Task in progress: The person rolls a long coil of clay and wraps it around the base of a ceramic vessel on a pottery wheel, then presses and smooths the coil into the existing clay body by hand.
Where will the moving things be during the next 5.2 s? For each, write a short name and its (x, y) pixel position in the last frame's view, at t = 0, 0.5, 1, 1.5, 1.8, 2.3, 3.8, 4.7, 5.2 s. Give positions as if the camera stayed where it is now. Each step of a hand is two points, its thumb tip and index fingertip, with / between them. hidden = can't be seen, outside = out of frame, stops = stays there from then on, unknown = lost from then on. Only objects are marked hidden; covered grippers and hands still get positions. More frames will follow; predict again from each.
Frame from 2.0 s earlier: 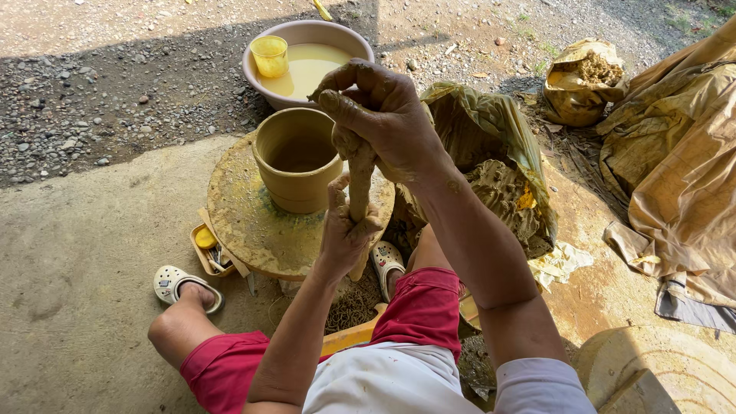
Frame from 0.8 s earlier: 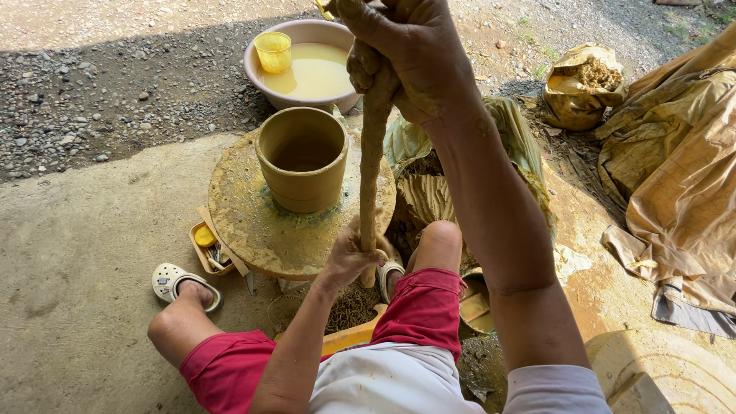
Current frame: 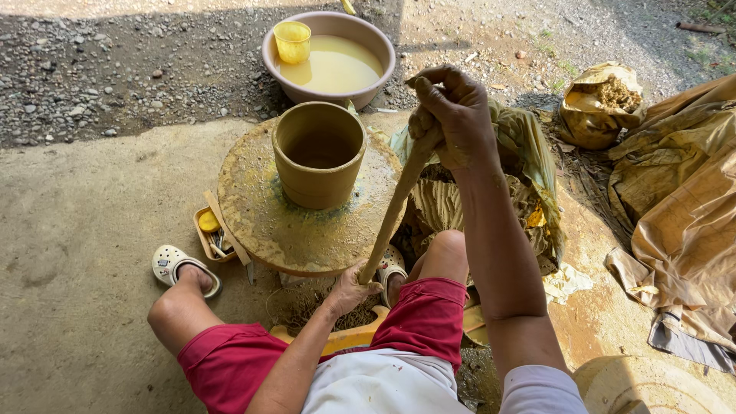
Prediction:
long clay coil: (401, 193) (408, 209) (402, 202) (397, 194) (399, 190) (400, 187) (402, 184) (398, 180) (388, 187)
left hand: (386, 289)/(380, 266) (322, 262)/(318, 251) (306, 213)/(293, 202) (302, 203)/(297, 202) (302, 205)/(298, 205) (300, 203)/(299, 205) (304, 208)/(304, 209) (314, 210)/(315, 215) (306, 235)/(302, 235)
right hand: (420, 84)/(415, 82) (483, 106)/(478, 107) (497, 128)/(495, 126) (493, 121)/(492, 117) (492, 111)/(489, 112) (490, 103)/(487, 100) (488, 102)/(486, 99) (484, 95)/(482, 92) (479, 106)/(480, 102)

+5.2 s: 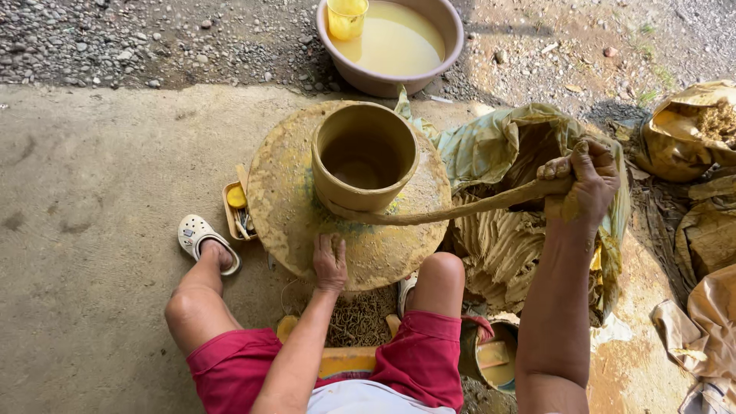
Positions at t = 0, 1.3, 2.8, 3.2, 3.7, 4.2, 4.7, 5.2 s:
long clay coil: (443, 215) (426, 218) (414, 217) (408, 216) (410, 219) (399, 223) (396, 222) (391, 222)
left hand: (341, 240)/(336, 235) (330, 208)/(326, 206) (346, 216)/(348, 218) (352, 218)/(348, 216) (357, 265)/(348, 252) (340, 219)/(344, 229) (339, 215)/(342, 215) (341, 217)/(345, 227)
right hand: (581, 147)/(584, 142) (539, 169)/(539, 167) (532, 167)/(533, 166) (532, 163)/(532, 162) (532, 167)/(533, 166) (515, 182)/(516, 181) (506, 186)/(506, 184) (500, 186)/(501, 184)

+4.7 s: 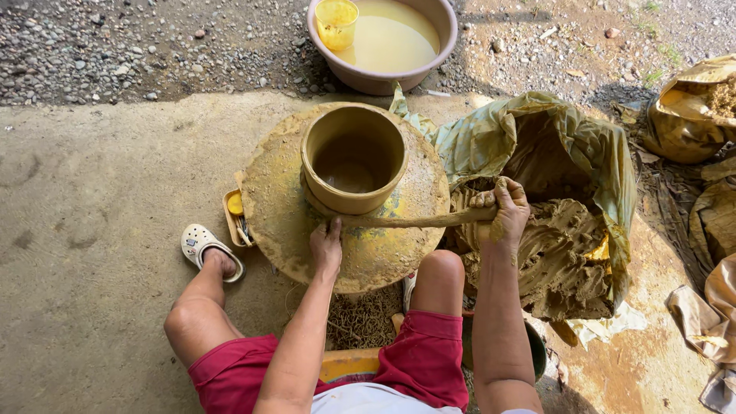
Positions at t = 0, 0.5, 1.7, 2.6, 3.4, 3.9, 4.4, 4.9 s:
long clay coil: (393, 222) (389, 222) (383, 215) (375, 220) (371, 222) (368, 221) (361, 221) (359, 219)
left hand: (336, 218)/(340, 218) (339, 220)/(344, 230) (354, 220)/(363, 233) (349, 250)/(340, 243) (336, 221)/(340, 227) (338, 222)/(342, 228) (341, 220)/(341, 223) (349, 221)/(349, 226)
right hand: (502, 181)/(502, 178) (497, 180)/(497, 178) (503, 169)/(505, 168) (460, 202)/(466, 183) (447, 224)/(446, 208) (442, 225)/(443, 208) (439, 223)/(438, 210) (438, 220)/(439, 205)

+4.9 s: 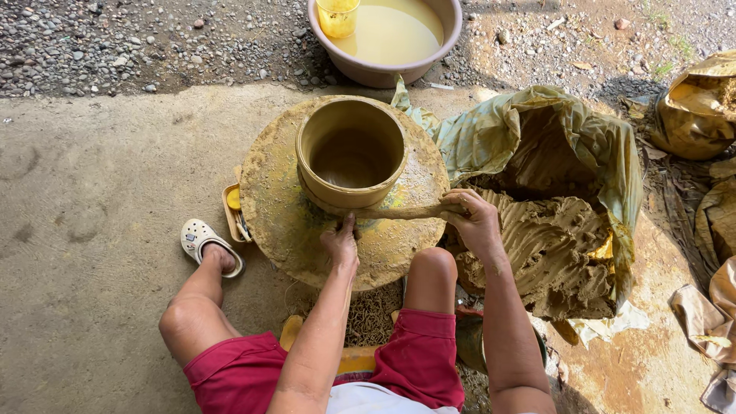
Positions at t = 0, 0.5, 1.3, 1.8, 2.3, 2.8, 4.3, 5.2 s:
left hand: (351, 215)/(351, 219) (359, 209)/(357, 211) (348, 235)/(342, 231) (344, 214)/(343, 215) (339, 212)/(339, 211) (342, 214)/(344, 218) (369, 212)/(369, 219) (350, 227)/(357, 236)
right hand: (440, 215)/(442, 200) (441, 206)/(442, 192) (431, 220)/(431, 205) (418, 222)/(418, 208) (409, 226)/(410, 211) (406, 229)/(406, 215) (410, 219)/(412, 203) (402, 223)/(402, 211)

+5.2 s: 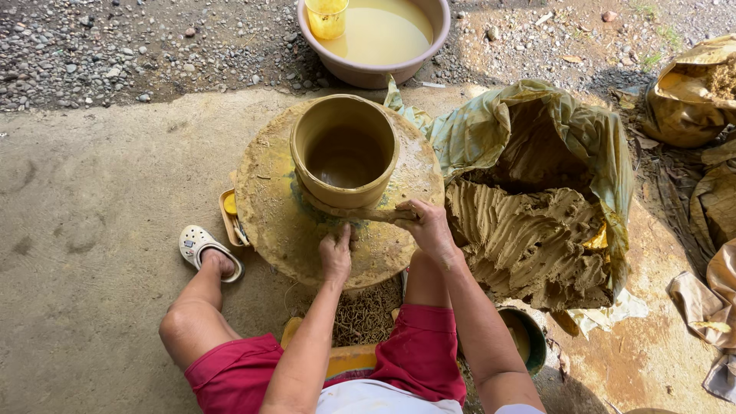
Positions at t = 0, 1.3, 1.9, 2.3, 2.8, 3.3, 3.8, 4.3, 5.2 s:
long clay coil: (345, 213) (344, 215) (339, 217) (338, 218) (335, 221) (334, 222) (333, 220) (312, 215) (328, 219)
cylindrical clay pot: (344, 154) (344, 154) (341, 151) (341, 151) (341, 151) (341, 151) (341, 151) (341, 151) (328, 159)
round pottery wheel: (339, 193) (340, 195) (335, 197) (335, 197) (335, 197) (335, 197) (335, 197) (314, 194) (330, 200)
left hand: (346, 228)/(353, 237) (356, 216)/(354, 216) (362, 214)/(359, 221) (368, 211)/(371, 215) (375, 210)/(374, 219) (380, 217)/(377, 219) (283, 267)/(281, 260) (243, 239)/(228, 242) (262, 245)/(236, 255)
right hand: (397, 221)/(396, 210) (385, 224)/(388, 209) (389, 217)/(389, 201) (389, 213)/(389, 199) (388, 213)/(389, 196) (389, 214)/(390, 193) (381, 204)/(380, 193) (466, 175)/(468, 170) (352, 217)/(380, 200)

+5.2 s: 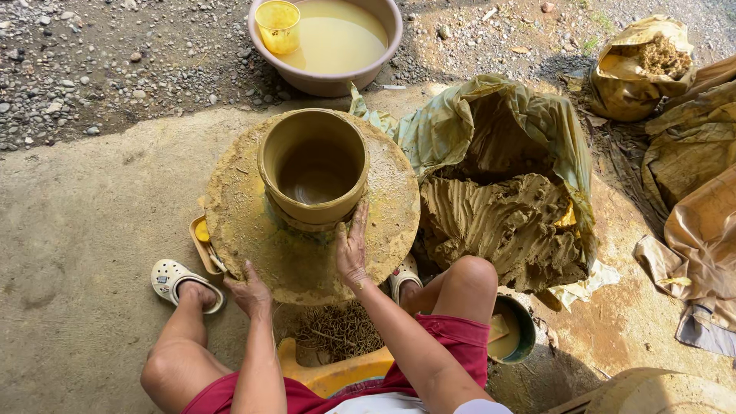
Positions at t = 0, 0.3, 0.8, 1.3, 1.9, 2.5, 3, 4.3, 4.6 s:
left hand: (247, 262)/(221, 276) (248, 263)/(223, 281) (223, 262)/(226, 267) (283, 283)/(278, 288) (250, 271)/(238, 298) (376, 320)/(371, 310) (258, 244)/(250, 240) (376, 306)/(369, 301) (380, 316)/(373, 309)
right hand: (339, 222)/(363, 202) (371, 208)/(377, 195) (380, 189)/(368, 181) (376, 189)/(366, 183) (373, 190)/(363, 184) stops

